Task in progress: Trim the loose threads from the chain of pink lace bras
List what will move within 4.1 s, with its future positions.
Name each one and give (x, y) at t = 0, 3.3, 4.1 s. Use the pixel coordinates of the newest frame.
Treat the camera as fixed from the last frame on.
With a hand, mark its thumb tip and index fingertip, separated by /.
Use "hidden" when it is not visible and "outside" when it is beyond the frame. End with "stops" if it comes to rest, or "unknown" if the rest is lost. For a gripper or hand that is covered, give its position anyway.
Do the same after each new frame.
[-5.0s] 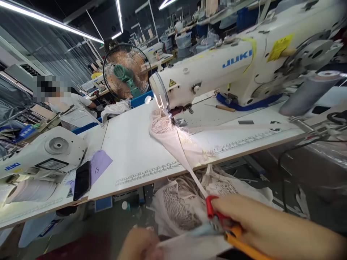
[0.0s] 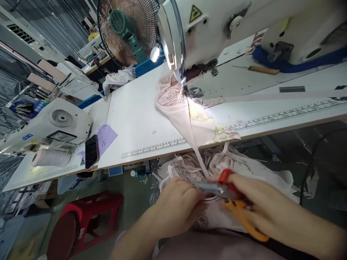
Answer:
pink lace bra: (209, 213) (201, 218) (211, 219)
left hand: (205, 203)/(204, 201) (192, 183)/(188, 161) (198, 184)/(198, 187)

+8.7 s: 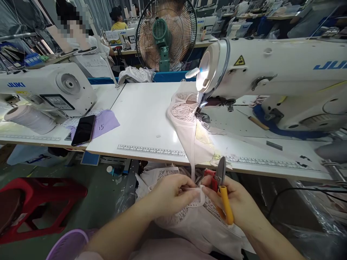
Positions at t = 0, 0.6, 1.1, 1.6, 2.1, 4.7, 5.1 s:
red and orange scissors: (222, 189) (224, 195) (219, 203) (214, 210) (210, 209) (241, 222) (246, 219)
pink lace bra: (196, 224) (195, 224) (190, 224) (186, 220) (185, 219) (176, 213) (192, 211)
left hand: (194, 193)/(195, 194) (198, 194)/(190, 195) (199, 194)/(190, 194) (197, 194)/(187, 193) (193, 192)/(185, 190) (150, 170)/(142, 172) (178, 185)/(185, 185)
right hand: (199, 189)/(203, 189) (220, 207)/(209, 198) unknown

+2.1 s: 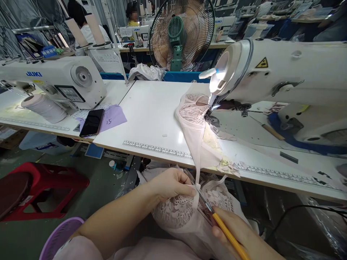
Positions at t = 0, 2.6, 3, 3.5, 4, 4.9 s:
red and orange scissors: (213, 214) (244, 232) (251, 229) (254, 224) (254, 227) (243, 234)
pink lace bra: (187, 220) (177, 213) (194, 214) (202, 216) (207, 217) (209, 217)
left hand: (197, 195)/(189, 192) (153, 168)/(145, 169) (182, 186)/(189, 186) (229, 219)/(229, 216) (225, 217)/(230, 219) (224, 205)/(221, 212)
right hand: (210, 222)/(218, 233) (230, 218)/(244, 234) (238, 220)/(257, 234) (241, 219)/(253, 229) (244, 221)/(263, 235) (230, 247)/(241, 239)

